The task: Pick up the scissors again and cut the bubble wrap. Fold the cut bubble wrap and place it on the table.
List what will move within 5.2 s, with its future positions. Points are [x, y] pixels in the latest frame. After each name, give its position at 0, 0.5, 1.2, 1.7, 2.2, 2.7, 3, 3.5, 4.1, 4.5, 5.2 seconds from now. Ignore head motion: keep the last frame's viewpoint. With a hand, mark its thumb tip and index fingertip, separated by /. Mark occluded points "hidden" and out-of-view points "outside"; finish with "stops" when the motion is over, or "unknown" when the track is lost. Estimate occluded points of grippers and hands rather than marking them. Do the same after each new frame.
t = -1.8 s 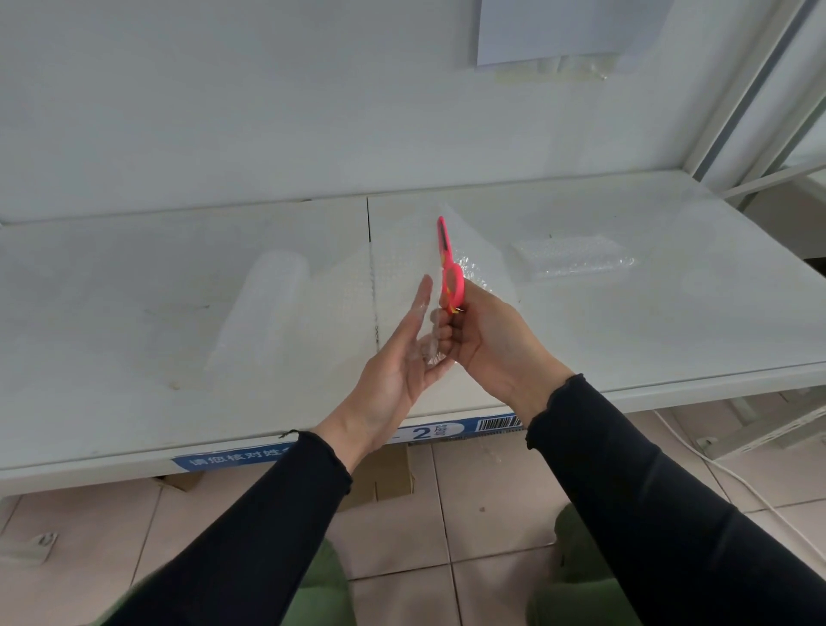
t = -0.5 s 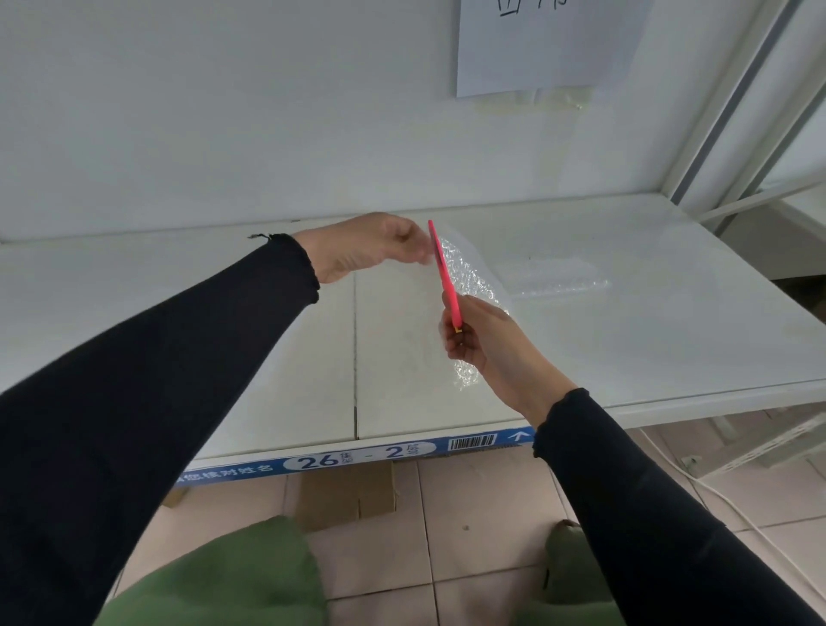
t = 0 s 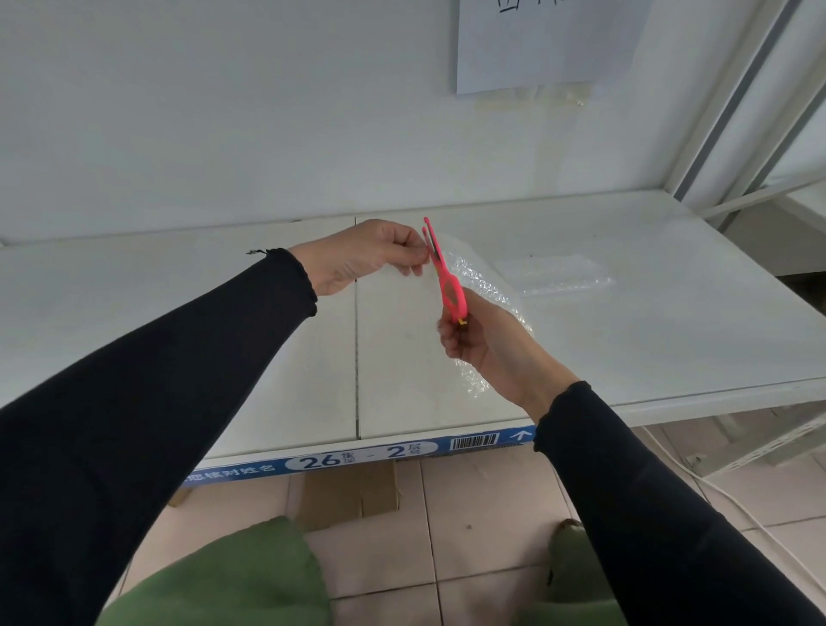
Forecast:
pink-red scissors: [444, 274] [439, 270] [393, 319] [363, 374] [373, 368] stops
small bubble wrap sheet: [485, 299] [483, 299] [510, 345] [510, 345] [516, 342] [509, 310] [457, 308] [414, 317] [428, 304] [443, 302] [493, 273]
left hand: [425, 258]/[424, 266] [425, 270]/[429, 274] [381, 302]/[375, 303] [355, 355]/[333, 340] [511, 352]/[490, 322] [488, 298]/[441, 251] [404, 253]/[401, 244] [346, 277]/[361, 264] [397, 306]/[422, 289] [356, 264]/[424, 287] [456, 282]/[430, 239]
right hand: [444, 292]/[447, 317] [444, 287]/[451, 311] [415, 335]/[436, 335] [397, 371]/[396, 365] [533, 332]/[562, 327] [543, 264]/[556, 265] [507, 277]/[513, 251] [495, 316]/[456, 288] [484, 286]/[506, 294] [501, 276]/[520, 287] [547, 262]/[578, 225]

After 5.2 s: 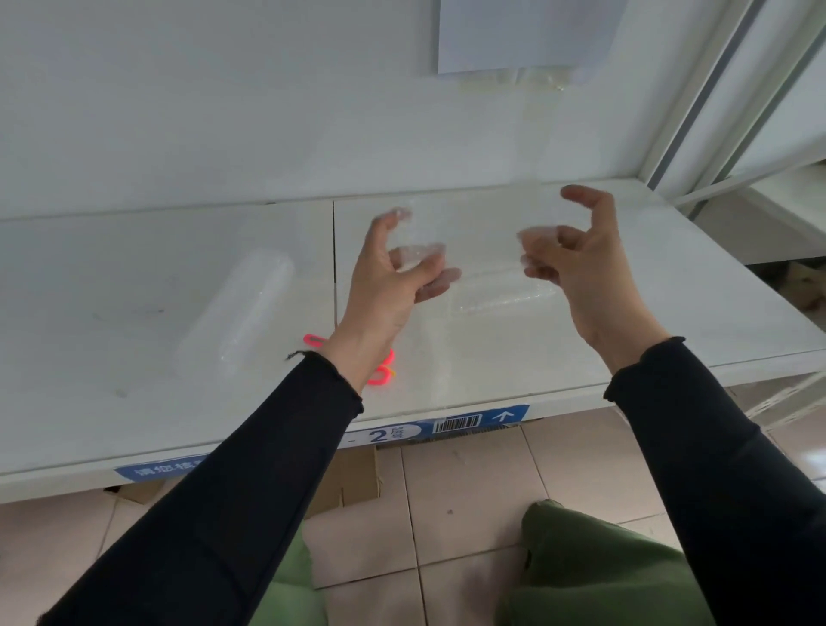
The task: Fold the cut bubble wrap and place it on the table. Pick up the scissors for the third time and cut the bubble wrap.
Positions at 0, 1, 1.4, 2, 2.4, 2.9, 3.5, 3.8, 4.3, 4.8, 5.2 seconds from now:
pink-red scissors: [346, 355] [346, 355] [346, 355] [346, 355] [346, 355] [346, 355] [346, 355] [336, 360] [339, 362] [415, 327] [416, 332]
small bubble wrap sheet: [480, 245] [507, 289] [507, 290] [549, 284] [549, 285] [544, 289] stops
left hand: [440, 260]/[413, 217] [469, 296]/[471, 285] [473, 298]/[464, 280] [511, 290]/[503, 268] [511, 296]/[501, 274] [467, 268]/[476, 256] [317, 343]/[325, 329] [319, 350]/[324, 336] [342, 355]/[329, 366] [322, 369]/[313, 356] [309, 370]/[294, 342]
right hand: [530, 240]/[561, 203] [532, 284]/[527, 281] [528, 290]/[525, 282] [587, 281]/[582, 268] [598, 286]/[587, 285] [584, 265]/[564, 254] [410, 335]/[404, 326] [380, 355]/[377, 344] [367, 357]/[377, 348] [421, 349]/[448, 327] [429, 345]/[447, 318]

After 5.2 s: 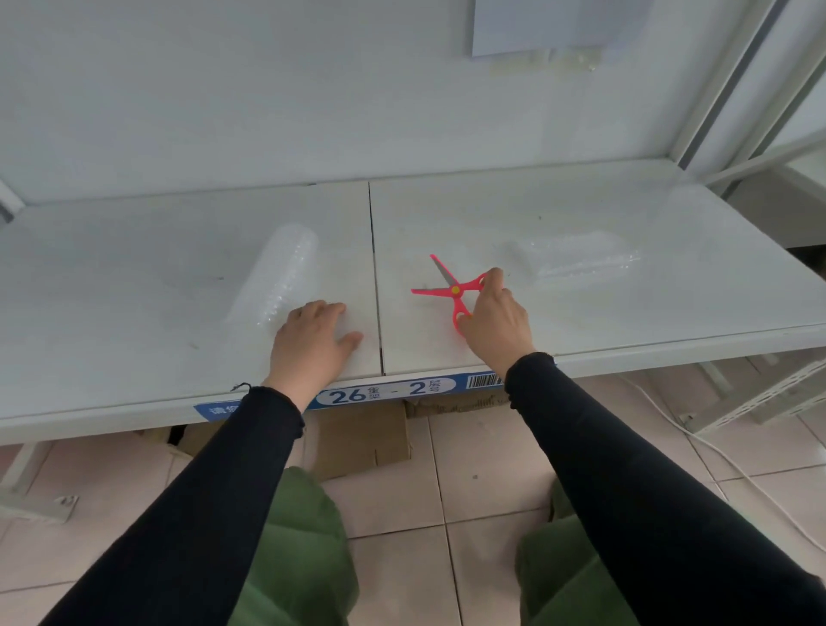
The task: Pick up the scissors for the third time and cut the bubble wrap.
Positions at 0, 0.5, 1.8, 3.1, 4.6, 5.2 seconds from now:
pink-red scissors: [456, 290] [470, 219] [425, 285] [423, 272] [418, 275] [430, 269]
small bubble wrap sheet: hidden hidden [450, 235] [462, 254] [460, 255] [463, 266]
left hand: [355, 329]/[340, 306] [411, 307]/[414, 349] [359, 215]/[375, 198] [385, 221]/[399, 202] [379, 223]/[393, 204] [403, 231]/[416, 211]
right hand: [463, 309]/[481, 284] [474, 253]/[487, 230] [429, 300]/[416, 331] [424, 282]/[417, 316] [424, 289]/[419, 317] [432, 287]/[425, 306]

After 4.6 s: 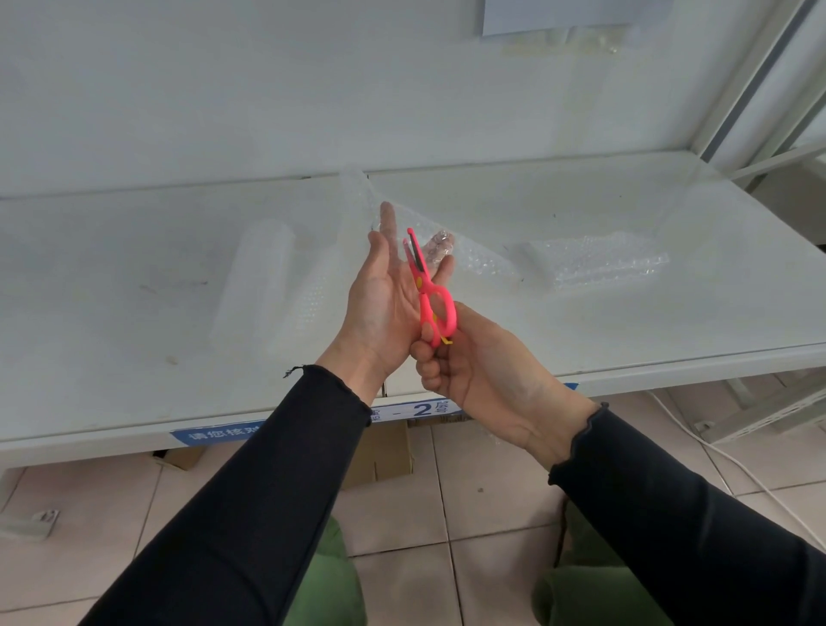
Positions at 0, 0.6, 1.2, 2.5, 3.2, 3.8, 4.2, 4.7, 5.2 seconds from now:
pink-red scissors: [425, 284] [444, 277] [468, 262] [485, 243] [550, 224] [566, 216] [565, 210] [566, 205] [525, 212]
bubble wrap roll: [254, 287] [256, 287] [273, 281] [281, 281] [291, 301] [307, 303] [306, 306] [307, 306] [300, 294]
small bubble wrap sheet: [472, 262] [477, 275] [494, 288] [487, 275] [510, 263] [515, 267] [510, 285] [512, 299] [501, 308]
left hand: [380, 226]/[396, 203] [407, 235]/[422, 211] [428, 247]/[443, 227] [455, 295]/[458, 272] [459, 212]/[455, 204] [472, 221]/[471, 228] [462, 220]/[461, 229] [464, 224]/[462, 237] [397, 170]/[417, 210]
right hand: [433, 304]/[427, 338] [441, 301]/[434, 325] [454, 281]/[446, 310] [466, 260]/[465, 289] [482, 269]/[482, 292] [488, 266]/[488, 287] [489, 258]/[490, 279] [491, 248]/[492, 270] [467, 255]/[489, 271]

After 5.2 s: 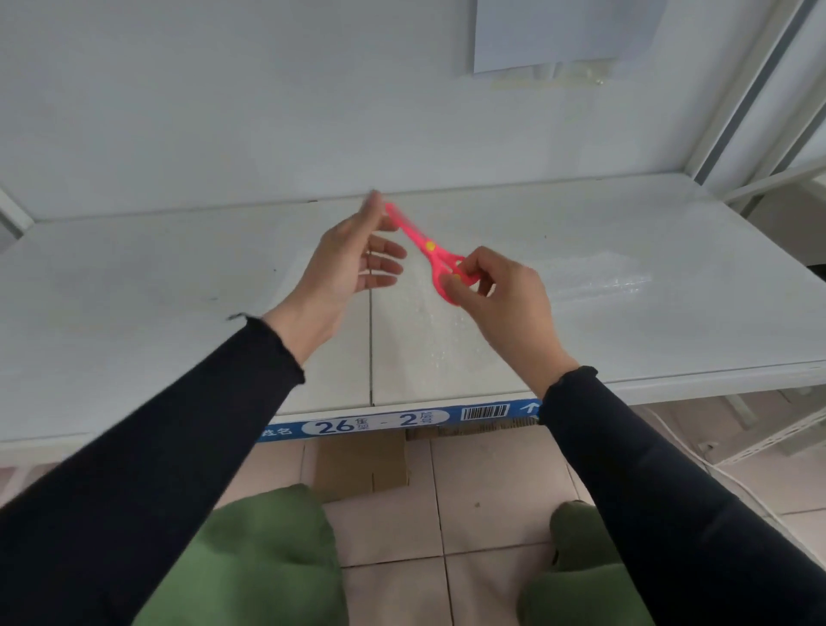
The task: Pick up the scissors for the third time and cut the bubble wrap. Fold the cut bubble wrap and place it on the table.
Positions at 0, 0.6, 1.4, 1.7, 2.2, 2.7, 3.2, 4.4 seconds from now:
pink-red scissors: [431, 248] [343, 339] [352, 336] stops
small bubble wrap sheet: [452, 336] [452, 336] [452, 336] [470, 318] [468, 293] [488, 286] [438, 275] [456, 281]
left hand: [380, 200]/[401, 234] [347, 328]/[324, 304] [439, 322]/[425, 311] [450, 339]/[440, 313] [447, 295]/[407, 241] [452, 233]/[464, 235] [408, 238]/[426, 225] [456, 306]/[479, 299]
right hand: [445, 276]/[466, 290] [385, 346]/[396, 356] [495, 322]/[512, 307] [494, 323]/[525, 308] [533, 262]/[523, 254] [567, 255]/[558, 240] [521, 295]/[511, 294] [520, 266]/[543, 271]

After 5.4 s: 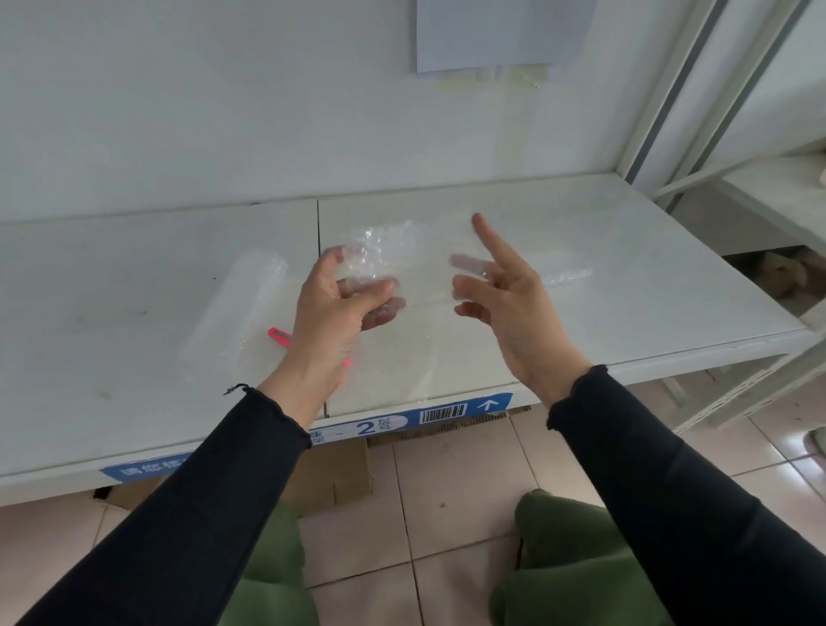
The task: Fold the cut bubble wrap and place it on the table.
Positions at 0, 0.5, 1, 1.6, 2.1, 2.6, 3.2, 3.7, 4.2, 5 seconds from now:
small bubble wrap sheet: [419, 262] [538, 208] [539, 251] [530, 276] [529, 279] [529, 281] [530, 278] [527, 278] stops
left hand: [390, 285]/[355, 246] [505, 218]/[511, 205] [509, 263]/[511, 249] [496, 283]/[502, 267] [497, 286]/[512, 261] [506, 287]/[505, 265] [519, 290]/[515, 269] [508, 287]/[514, 277] [512, 287]/[520, 264] [493, 283]/[468, 273]
right hand: [456, 281]/[481, 219] [577, 210]/[569, 198] [574, 250]/[562, 244] [571, 272]/[554, 266] [573, 277]/[553, 264] [550, 278]/[549, 275] [547, 287]/[537, 274] [551, 286]/[536, 270] [547, 281]/[531, 256] [553, 283]/[577, 269]

